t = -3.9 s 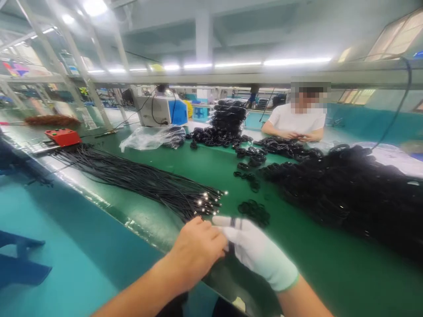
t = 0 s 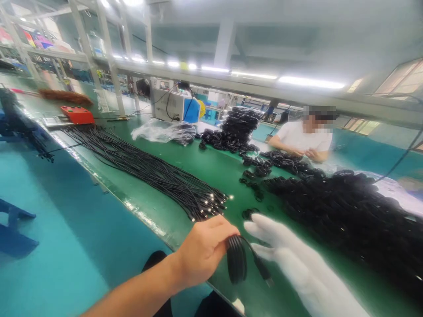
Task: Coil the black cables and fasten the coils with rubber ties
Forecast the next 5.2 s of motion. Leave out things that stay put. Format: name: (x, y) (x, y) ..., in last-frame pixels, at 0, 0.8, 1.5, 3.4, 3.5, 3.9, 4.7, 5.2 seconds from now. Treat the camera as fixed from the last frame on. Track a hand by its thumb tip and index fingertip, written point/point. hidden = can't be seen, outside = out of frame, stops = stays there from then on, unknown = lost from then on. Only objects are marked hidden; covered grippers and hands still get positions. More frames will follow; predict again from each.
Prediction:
black cable: (237, 258) (241, 243) (238, 242) (270, 231) (263, 222) (247, 231) (262, 233) (253, 232)
left hand: (230, 237)/(244, 242) (233, 234)/(237, 226) (226, 231)/(233, 231) (241, 251)/(242, 251) (242, 247)/(247, 237) (246, 251)/(255, 224) (250, 221)/(249, 219) (243, 218)/(257, 221)
right hand: (270, 253)/(251, 226) (237, 249)/(224, 238) (230, 249)/(223, 245) (251, 232)/(248, 224) (252, 231)/(249, 219) (239, 247)/(234, 218) (262, 248)/(249, 222) (259, 218)/(239, 226)

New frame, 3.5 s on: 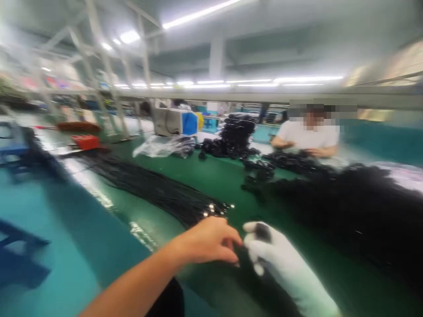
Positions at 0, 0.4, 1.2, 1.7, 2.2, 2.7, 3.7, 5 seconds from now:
black cable: (262, 233) (247, 244) (260, 246) (252, 245) (246, 244) (244, 243) (238, 238) (234, 242)
left hand: (241, 264)/(247, 252) (246, 268)/(255, 236) (245, 234)/(246, 231) (240, 230)/(256, 232) (237, 229)/(247, 229) (239, 231)/(249, 224) (231, 234)/(238, 229) (225, 234)/(237, 231)
right hand: (250, 244)/(247, 231) (239, 264)/(235, 231) (258, 264)/(246, 234) (258, 230)/(237, 239) (248, 233)/(237, 236) (251, 222)/(231, 232) (237, 253)/(229, 232) (233, 259)/(226, 233)

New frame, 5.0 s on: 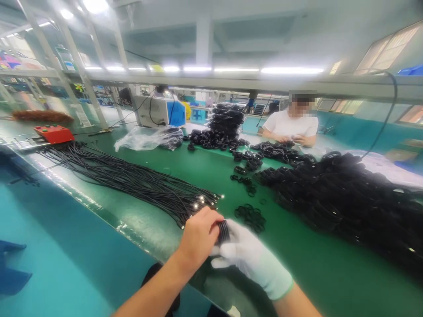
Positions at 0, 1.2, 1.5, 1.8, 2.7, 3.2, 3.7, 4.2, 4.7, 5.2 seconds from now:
black cable: (223, 232) (233, 225) (231, 225) (234, 223) (241, 169) hidden hidden hidden hidden hidden
black cable: hidden hidden hidden hidden hidden (193, 200) (176, 188) (228, 243) (244, 228) (234, 248)
left hand: (213, 225)/(225, 222) (218, 212)/(222, 204) (230, 232)/(234, 206) (229, 227)/(232, 202) (233, 233)/(234, 214) (190, 201)/(195, 201) (168, 183)/(174, 184) (226, 234)/(228, 240) (210, 234)/(210, 240) (230, 221)/(230, 223)
right hand: (221, 249)/(214, 224) (240, 216)/(225, 217) (237, 217)/(226, 216) (240, 214)/(229, 213) (241, 168)/(244, 162) (242, 171)/(245, 164) (229, 191)/(215, 198) (222, 261)/(196, 269) (277, 195)/(269, 190) (239, 240)/(211, 241)

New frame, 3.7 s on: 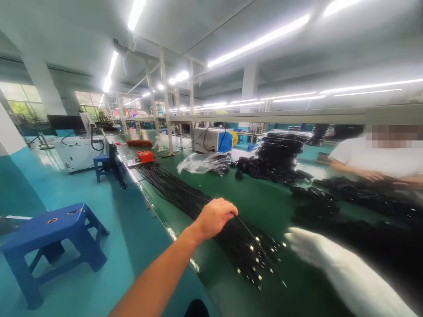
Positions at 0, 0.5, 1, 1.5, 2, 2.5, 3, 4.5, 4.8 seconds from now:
black cable: (239, 219) outside (337, 305) outside (341, 310) outside (338, 316) outside outside
left hand: (232, 213)/(236, 215) (316, 303)/(318, 314) (281, 290)/(279, 298) (317, 285)/(317, 288) (272, 279)/(272, 287) (325, 315)/(312, 305) (278, 290)/(278, 300) outside/(281, 316) (266, 285)/(271, 298)
right hand: (310, 242)/(285, 244) outside (402, 274)/(381, 260) outside/(293, 303) (357, 273)/(335, 263) outside/(288, 311) (358, 297)/(314, 265) outside (316, 297)/(294, 271)

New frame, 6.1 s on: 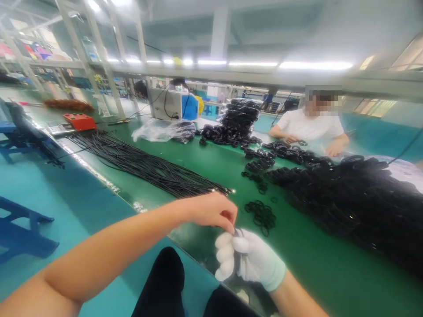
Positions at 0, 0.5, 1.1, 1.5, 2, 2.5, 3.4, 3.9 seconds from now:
black cable: (237, 253) (233, 240) (232, 245) (234, 258) (233, 265) (236, 248) (236, 236) (238, 240)
left hand: (232, 233)/(228, 231) (224, 229)/(227, 225) (227, 241)/(226, 236) (225, 248)/(237, 242) (227, 246)/(241, 250) (226, 232)/(241, 237) (229, 226)/(229, 223) (232, 226)/(232, 227)
right hand: (235, 241)/(222, 243) (229, 241)/(217, 246) (228, 263)/(217, 281) (227, 281)/(219, 302) (246, 260)/(229, 267) (230, 265)/(220, 224) (228, 239)/(219, 234) (227, 244)/(219, 239)

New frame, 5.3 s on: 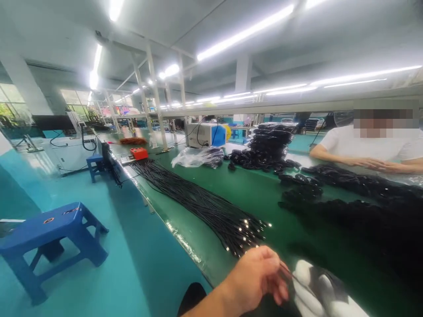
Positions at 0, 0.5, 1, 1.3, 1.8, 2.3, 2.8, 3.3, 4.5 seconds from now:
black cable: (334, 286) (310, 269) (293, 283) (298, 272) (313, 277) (296, 275) (291, 265) (283, 263) (281, 264)
left hand: (283, 267)/(284, 275) (275, 295)/(282, 294) outside/(294, 281) (276, 272)/(283, 285) (291, 255)/(293, 243) (283, 257)/(298, 251) (281, 242)/(282, 249) (288, 272)/(278, 270) (268, 252)/(283, 255)

